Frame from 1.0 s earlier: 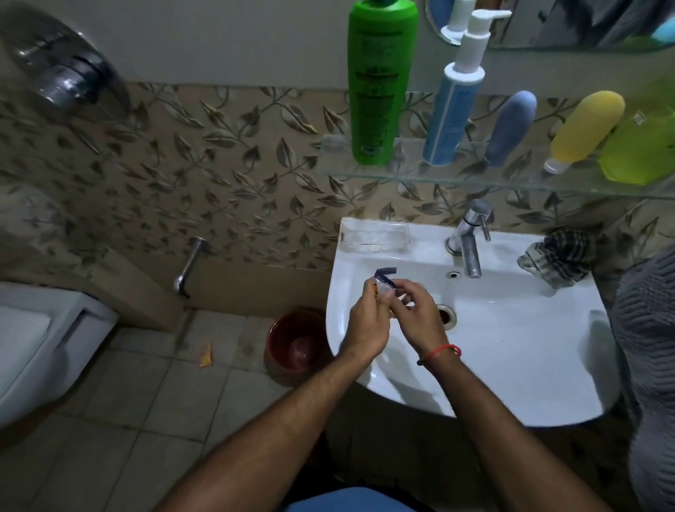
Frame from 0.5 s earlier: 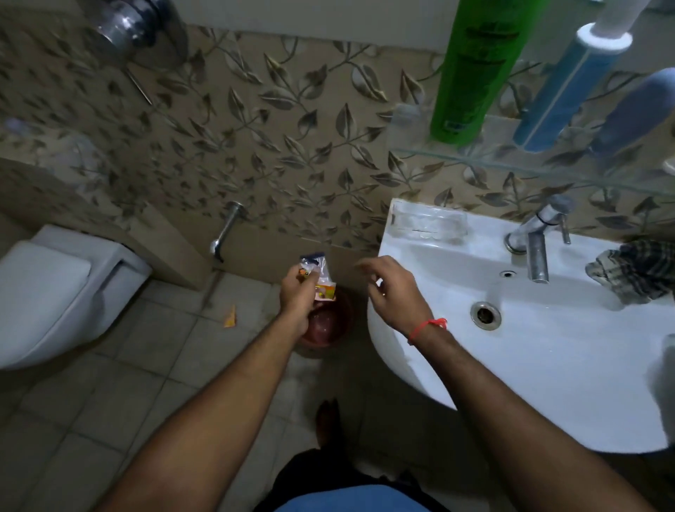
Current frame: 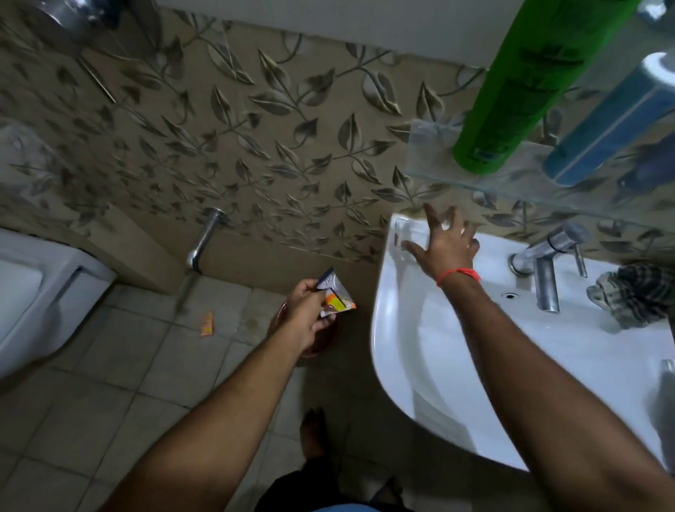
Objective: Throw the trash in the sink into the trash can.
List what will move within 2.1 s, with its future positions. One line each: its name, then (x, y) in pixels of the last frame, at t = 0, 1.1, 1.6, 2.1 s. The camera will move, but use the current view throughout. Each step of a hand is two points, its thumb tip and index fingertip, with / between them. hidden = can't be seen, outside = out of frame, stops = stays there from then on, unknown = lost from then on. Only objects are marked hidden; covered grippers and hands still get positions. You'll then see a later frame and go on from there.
small colorful foil wrapper: (334, 295) (291, 310) (295, 312) (306, 317)
clear plastic packaging tray: (435, 232) (271, 301) (285, 308) (294, 324)
left hand: (325, 297)/(324, 288) (281, 287)/(298, 293) (281, 305)/(301, 316) (279, 324)/(287, 327)
right hand: (406, 242)/(427, 210) (274, 307)/(276, 304) (288, 314)/(296, 316) (299, 322)/(312, 317)

